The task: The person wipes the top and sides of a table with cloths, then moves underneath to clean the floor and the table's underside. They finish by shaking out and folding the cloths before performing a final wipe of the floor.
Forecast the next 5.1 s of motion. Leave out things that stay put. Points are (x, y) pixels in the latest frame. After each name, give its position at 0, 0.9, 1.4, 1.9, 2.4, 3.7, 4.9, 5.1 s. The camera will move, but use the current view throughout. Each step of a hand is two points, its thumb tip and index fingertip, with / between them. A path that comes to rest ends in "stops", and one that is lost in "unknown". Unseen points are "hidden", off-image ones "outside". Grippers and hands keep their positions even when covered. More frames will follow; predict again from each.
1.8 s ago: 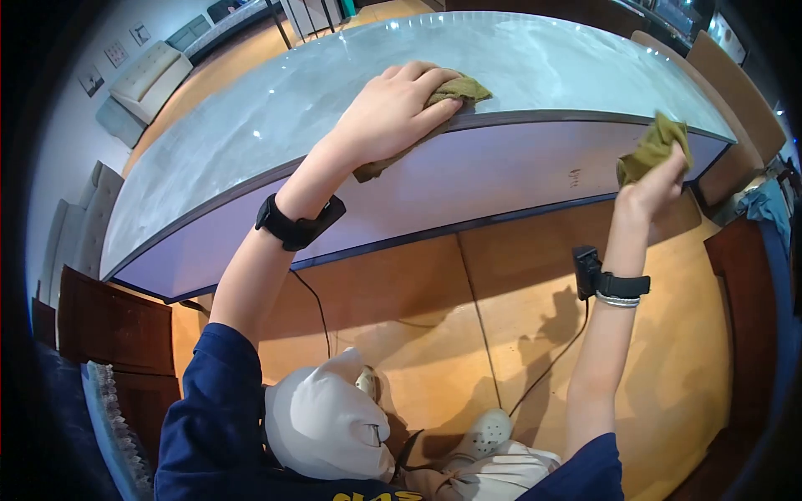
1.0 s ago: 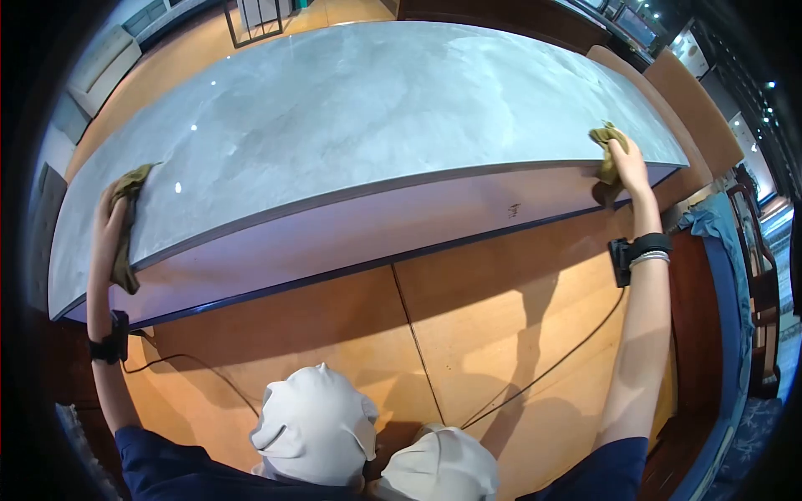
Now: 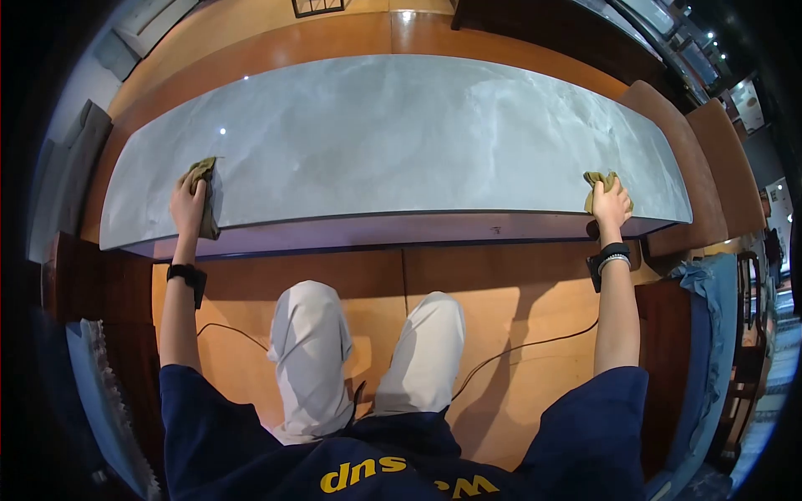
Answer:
olive green cloth: (204, 188) (210, 197) (208, 196) (206, 195) (208, 196) (246, 190) (224, 194) (224, 193)
olive green cloth: (600, 192) (526, 191) (389, 176) (463, 120) (531, 161) (476, 189) (379, 229) (374, 236)
left hand: (201, 180)/(196, 170) (202, 181)/(197, 177) (200, 183)/(196, 180) (198, 184)/(194, 181) (197, 182)/(194, 180) (239, 175)/(235, 164) (212, 179)/(207, 172) (212, 179)/(207, 172)
right hand: (599, 182)/(618, 178) (506, 173)/(535, 154) (352, 183)/(361, 141) (454, 109)/(471, 91) (521, 154)/(547, 141) (463, 184)/(492, 163) (374, 232)/(406, 220) (369, 240)/(395, 223)

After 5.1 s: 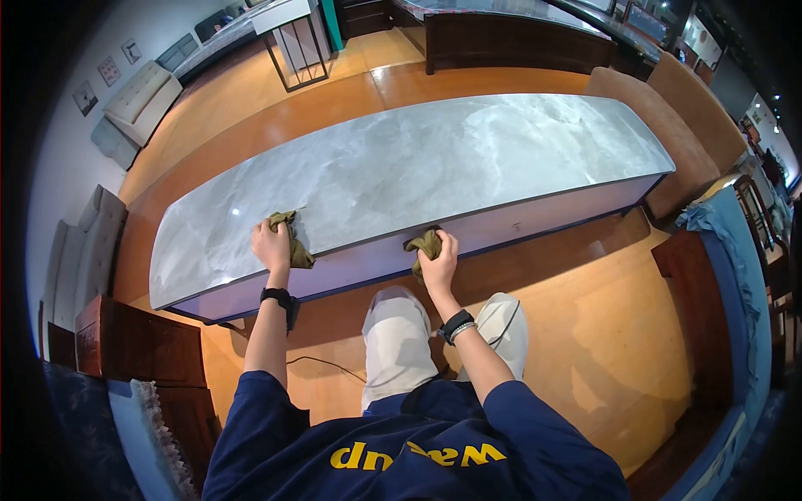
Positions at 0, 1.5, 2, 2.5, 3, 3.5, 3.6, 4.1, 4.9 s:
olive green cloth: (291, 235) (289, 235) (311, 227) (335, 220) (406, 208) (276, 246) (269, 246) stops
olive green cloth: (426, 244) (503, 214) (472, 196) (471, 195) (469, 193) (467, 192) (467, 191) (456, 200) (488, 191)
right hand: (423, 249)/(440, 230) (491, 217)/(511, 202) (460, 199)/(470, 173) (458, 196)/(470, 171) (458, 196)/(471, 171) (458, 194)/(470, 169) (458, 193)/(471, 168) (433, 200)/(446, 173) (478, 191)/(492, 169)

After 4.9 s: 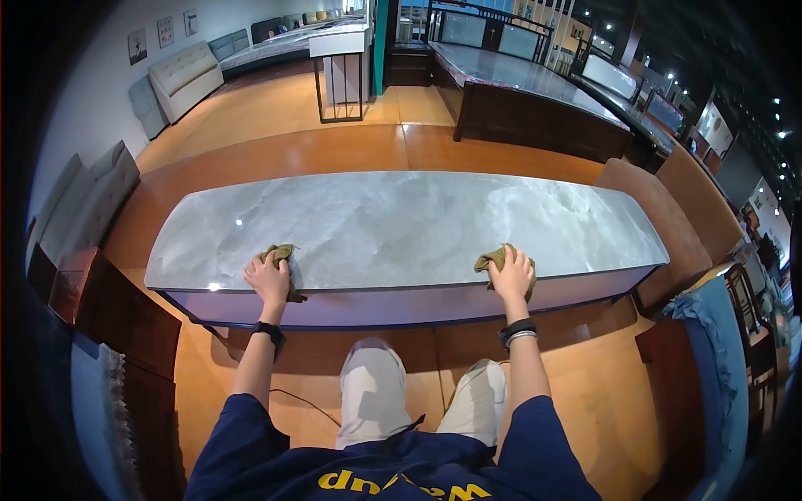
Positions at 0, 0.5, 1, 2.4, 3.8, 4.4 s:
olive green cloth: (283, 264) (396, 263) (383, 266) (332, 258) (358, 256) (371, 248)
olive green cloth: (497, 266) (494, 262) (495, 262) (524, 261) (506, 288) (487, 305)
left hand: (280, 261)/(272, 252) (395, 273)/(390, 257) (382, 277)/(379, 263) (328, 243)/(320, 235) (361, 244)/(357, 229) (377, 236)/(374, 222)
right hand: (489, 264)/(505, 246) (485, 259)/(504, 245) (488, 258)/(505, 244) (517, 260)/(531, 242) (496, 288)/(520, 282) (488, 301)/(497, 293)

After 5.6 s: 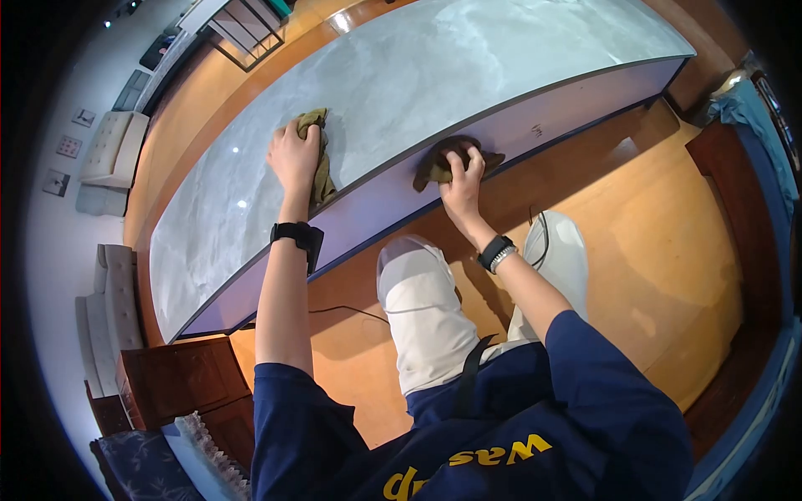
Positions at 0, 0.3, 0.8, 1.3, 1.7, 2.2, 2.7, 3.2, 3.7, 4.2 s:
olive green cloth: (317, 150) (317, 149) (318, 149) (318, 151) (318, 151) (378, 132) (417, 100) (234, 223) (265, 191) (285, 179)
olive green cloth: (451, 162) (460, 201) (495, 159) (440, 211) (453, 207) (544, 82) (512, 62) (584, 56) stops
left hand: (311, 129)/(300, 121) (311, 128)/(301, 121) (311, 127)/(302, 119) (311, 126)/(300, 120) (310, 126)/(301, 120) (385, 134)/(375, 108) (416, 94)/(403, 77) (228, 206)/(219, 203) (256, 174)/(245, 171) (278, 167)/(271, 156)
right hand: (451, 175)/(448, 151) (463, 210)/(457, 195) (498, 165)/(500, 151) (442, 218)/(439, 201) (458, 210)/(452, 196) (525, 87)/(515, 60) (476, 70)/(476, 42) (548, 48)/(559, 31) stops

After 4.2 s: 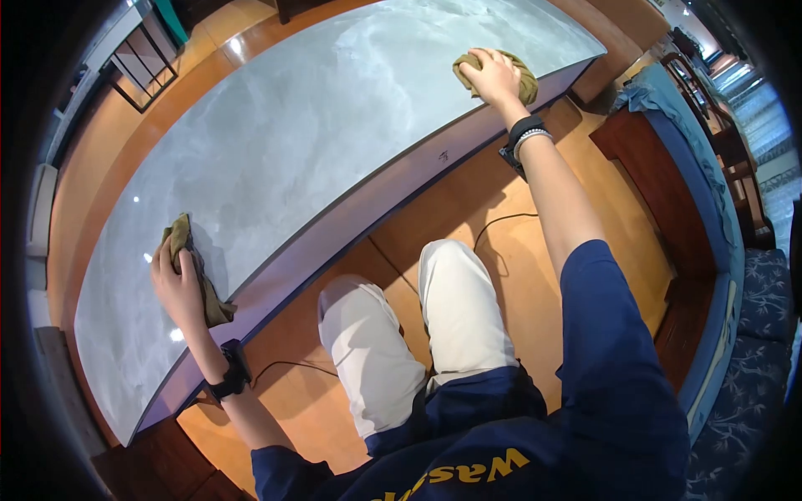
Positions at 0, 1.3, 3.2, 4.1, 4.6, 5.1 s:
olive green cloth: (190, 263) (191, 267) (236, 220) (285, 192) (404, 143) (396, 139)
olive green cloth: (497, 75) (492, 73) (456, 101) (426, 85) (473, 90) (535, 110)
left hand: (180, 251)/(170, 237) (179, 252)/(171, 237) (242, 192)/(221, 195) (291, 128)/(273, 128) (421, 81)/(407, 70) (407, 121)/(385, 108)
right hand: (462, 66)/(472, 50) (470, 62)/(474, 52) (465, 82)/(455, 76) (421, 113)/(407, 108) (478, 101)/(474, 90) (538, 99)/(540, 85)

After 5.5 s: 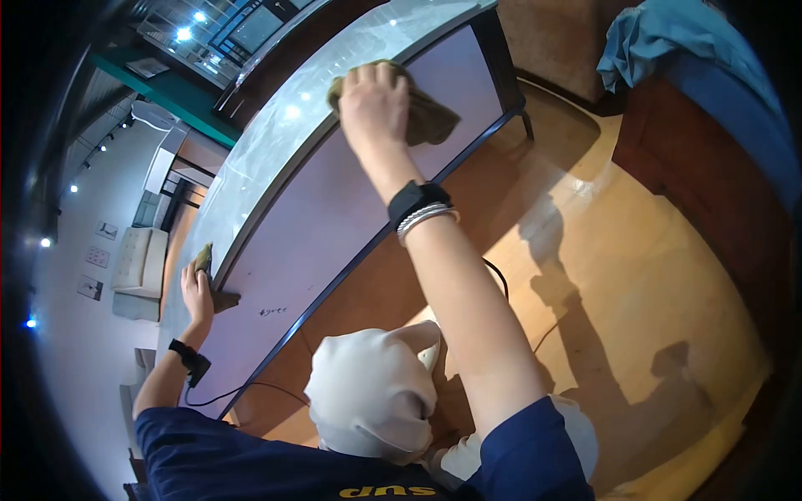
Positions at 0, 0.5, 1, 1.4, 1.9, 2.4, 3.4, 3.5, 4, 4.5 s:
olive green cloth: (211, 276) (210, 269) (204, 256) (201, 272) (202, 271) (257, 175) (442, 14) (450, 13) (289, 138) (192, 316)
olive green cloth: (407, 105) (378, 90) (382, 80) (380, 78) (373, 83) (368, 81) outside outside outside outside
left hand: (201, 272)/(198, 258) (203, 276)/(205, 262) (197, 261)/(206, 252) (192, 277)/(198, 264) (191, 257)/(196, 251) (253, 152)/(249, 153) outside outside (282, 127)/(286, 118) (177, 300)/(181, 307)
right hand: (352, 86)/(357, 75) (387, 99)/(372, 66) (397, 81)/(369, 61) (389, 78)/(361, 59) (366, 85)/(359, 61) (363, 81)/(363, 58) outside outside outside outside

